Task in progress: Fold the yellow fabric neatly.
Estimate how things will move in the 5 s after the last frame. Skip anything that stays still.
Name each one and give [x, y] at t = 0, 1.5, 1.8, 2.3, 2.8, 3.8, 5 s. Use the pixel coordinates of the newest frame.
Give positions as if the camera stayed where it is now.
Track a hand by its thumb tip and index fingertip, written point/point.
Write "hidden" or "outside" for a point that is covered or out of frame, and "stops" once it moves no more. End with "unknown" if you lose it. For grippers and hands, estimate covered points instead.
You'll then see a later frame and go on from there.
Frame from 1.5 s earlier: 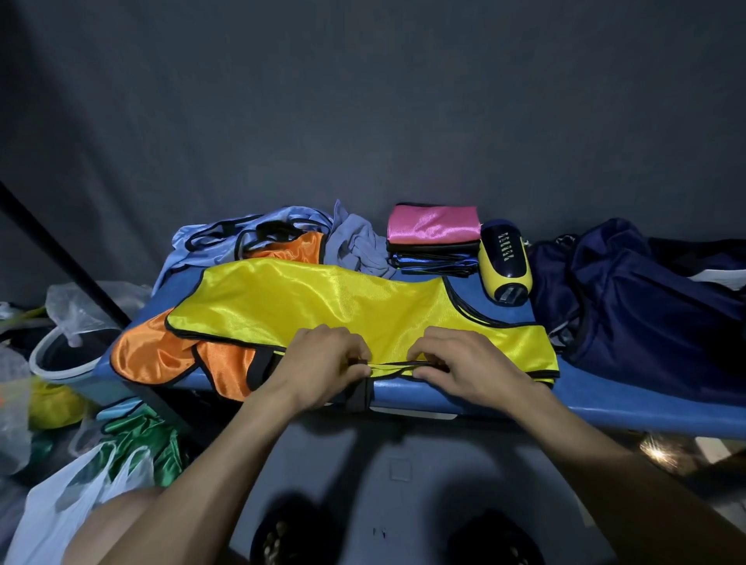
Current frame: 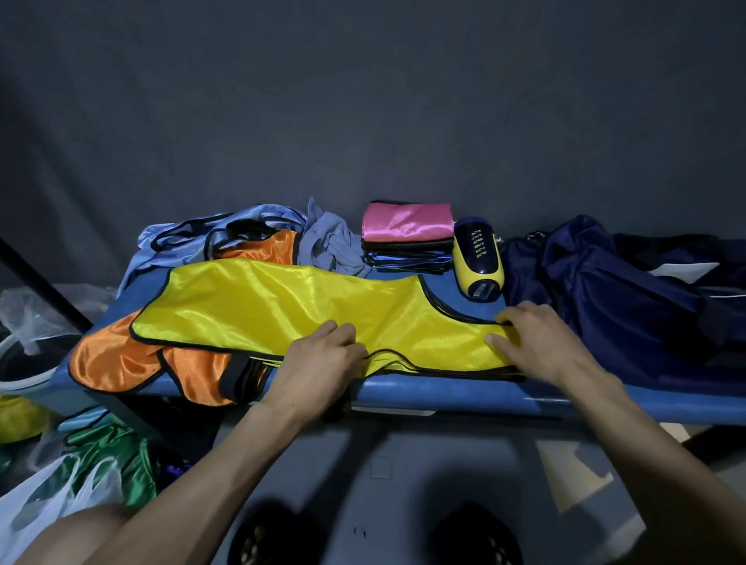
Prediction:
yellow satin bib with black trim: [321, 305] [321, 304] [320, 306] [329, 308] [336, 308] [449, 351] [428, 345]
left hand: [355, 369]/[351, 366] [341, 386]/[360, 364] [346, 392]/[369, 362] [377, 383]/[378, 360] [377, 377]/[379, 352] [381, 357]/[378, 320] [315, 287]/[313, 265]
right hand: [487, 334]/[496, 315] [505, 327]/[501, 294] [523, 334]/[513, 310] [519, 341]/[529, 321] [530, 309]/[532, 279] [595, 256]/[581, 222] [558, 243]/[545, 217]

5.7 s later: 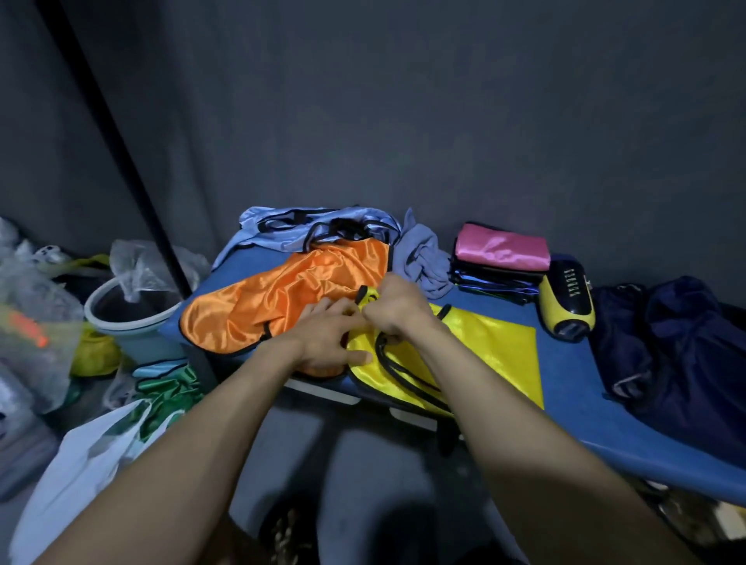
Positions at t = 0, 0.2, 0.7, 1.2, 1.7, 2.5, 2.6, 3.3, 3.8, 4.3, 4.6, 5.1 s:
yellow satin bib with black trim: [484, 350] [481, 354] [436, 361] [439, 362] [438, 359] [441, 356] [441, 356] [444, 362] [443, 366] [442, 366] [439, 364] [450, 357]
left hand: [370, 353]/[374, 327] [349, 333]/[359, 330] [375, 334]/[359, 316] [363, 327]/[349, 341] [357, 326]/[345, 334] [357, 321]/[351, 325] [359, 322]/[351, 326] [358, 331]/[352, 332] [356, 337]/[353, 330] [349, 414]/[376, 371] [348, 391]/[377, 369] [369, 373]/[381, 374]
right hand: [375, 310]/[380, 300] [344, 321]/[364, 303] [472, 378]/[469, 362] [470, 390]/[467, 364] [459, 426]/[460, 360] [490, 428]/[480, 367] [480, 427]/[471, 385] [489, 428]/[491, 420] [491, 479]/[502, 452] [553, 456]/[501, 400] [536, 459]/[500, 408] [560, 418]/[522, 385]

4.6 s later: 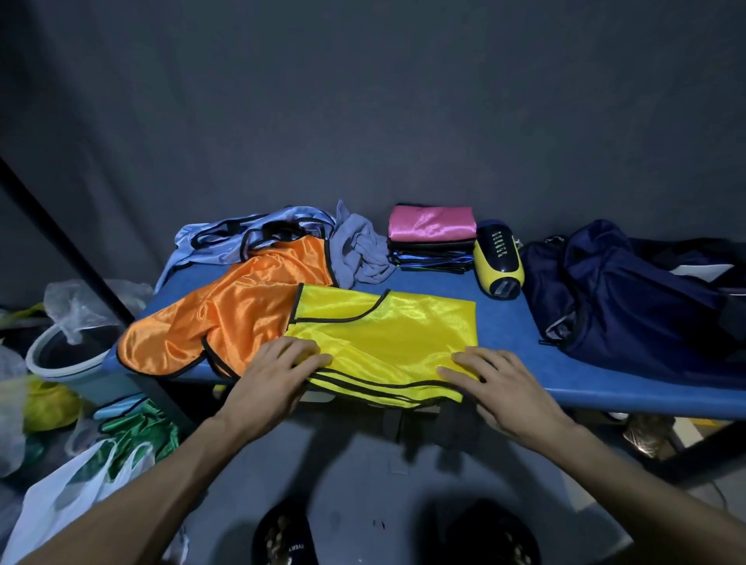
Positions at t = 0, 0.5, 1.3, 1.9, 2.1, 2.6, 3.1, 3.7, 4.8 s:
yellow satin bib with black trim: [385, 341] [392, 333] [429, 319] [445, 301] [454, 305] [460, 336] [454, 332] [455, 341] [459, 346]
left hand: [301, 384]/[325, 357] [313, 362]/[328, 361] [335, 335]/[372, 329] [456, 344]/[472, 346] [478, 348]/[490, 354] [443, 317]/[459, 298] [436, 365]/[428, 351] [428, 408]/[426, 378] [423, 402]/[427, 392]
right hand: [486, 411]/[447, 371] [503, 369]/[463, 345] [375, 356]/[370, 316] [489, 286]/[469, 311] [476, 290]/[474, 306] [483, 313]/[486, 308] [476, 367]/[478, 350] [492, 386]/[500, 379] [526, 409]/[481, 394]

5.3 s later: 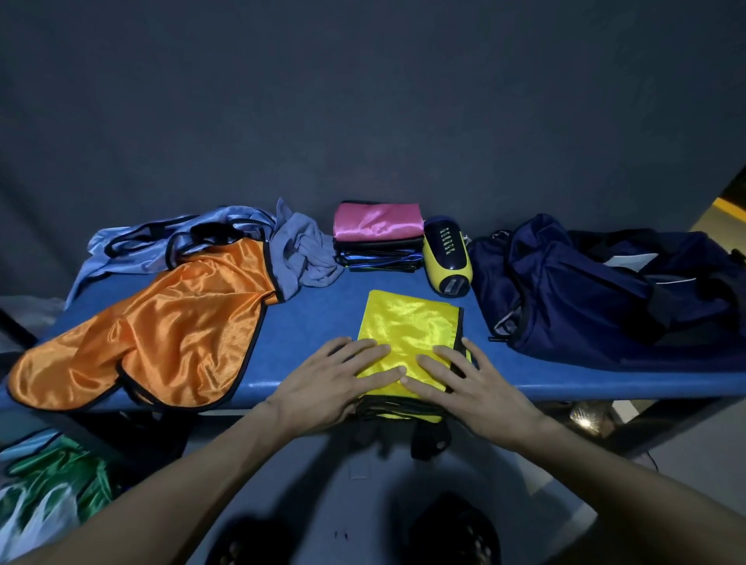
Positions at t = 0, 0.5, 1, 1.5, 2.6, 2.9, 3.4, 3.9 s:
yellow satin bib with black trim: [408, 344] [353, 318] [355, 323] [352, 322] [352, 331] stops
left hand: [354, 401]/[397, 365] [302, 360]/[335, 333] [323, 395]/[355, 336] [324, 395]/[352, 337] [332, 409]/[361, 367] [332, 415]/[362, 378] [350, 382]/[345, 370] [351, 363]/[353, 346]
right hand: [455, 398]/[408, 369] [419, 394]/[379, 320] [386, 276]/[389, 275] [380, 300]/[401, 279] [441, 413]/[375, 363] [440, 416]/[373, 376] [385, 378]/[389, 380] [378, 354]/[398, 369]

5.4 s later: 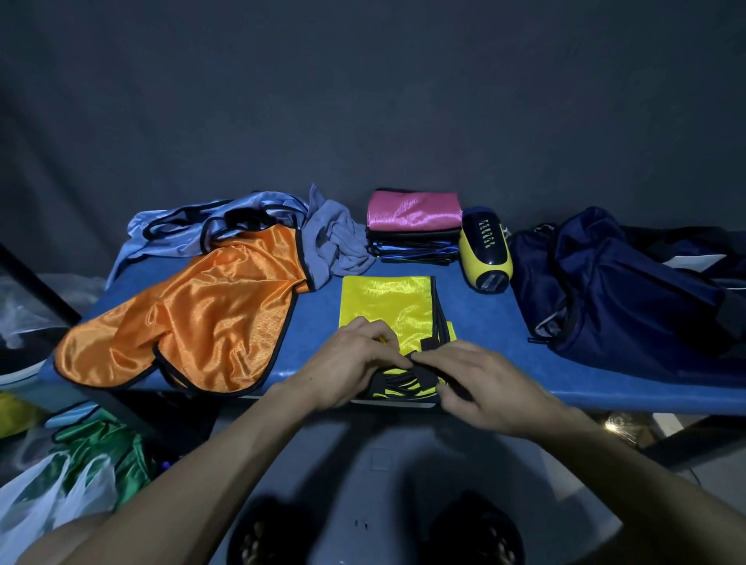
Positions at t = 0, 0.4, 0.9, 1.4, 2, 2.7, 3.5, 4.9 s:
yellow satin bib with black trim: [396, 324] [396, 327] [400, 329] [404, 346] [395, 321] [391, 319] [399, 297] [397, 247]
left hand: [385, 357]/[410, 362] [391, 357]/[383, 360] [372, 381]/[379, 360] [380, 343]/[366, 362] [367, 289]/[348, 305] [370, 298]/[360, 299] [383, 278]/[363, 282] [377, 255]/[371, 248]
right hand: [439, 382]/[417, 352] [437, 388]/[414, 359] [425, 371]/[420, 356] [441, 340]/[433, 356] [435, 292]/[450, 326] [426, 293]/[436, 302] [431, 275]/[451, 296] [412, 275]/[411, 265]

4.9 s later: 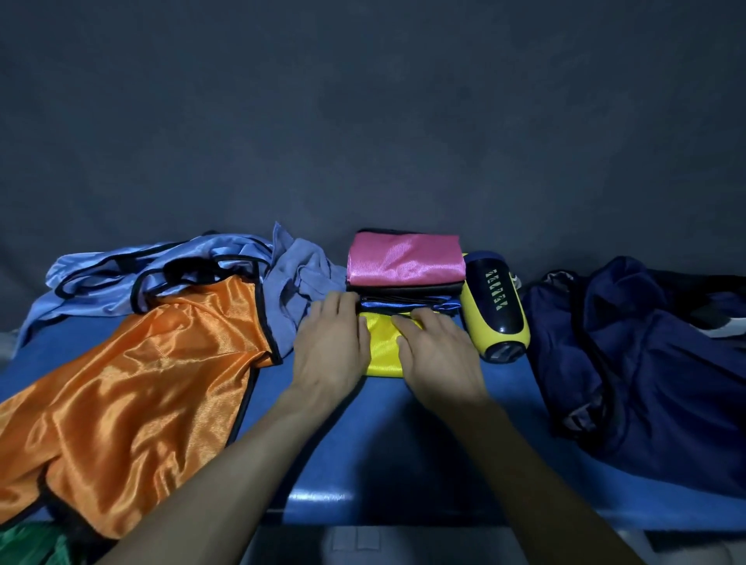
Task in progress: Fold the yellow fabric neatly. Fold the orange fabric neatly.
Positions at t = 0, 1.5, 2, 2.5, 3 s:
yellow satin bib with black trim: [385, 345] [404, 435] stops
orange satin bib with black trim: [128, 402] [162, 395] [234, 386] [231, 419] [293, 424]
left hand: [360, 317]/[353, 307] [131, 395]/[124, 385] [66, 322]/[122, 332] [108, 324]/[171, 330] [159, 350]/[136, 382]
right hand: [404, 343]/[403, 325] [235, 501]/[245, 401] [311, 381]/[301, 401] [264, 424]/[271, 417] [367, 322]/[360, 353]

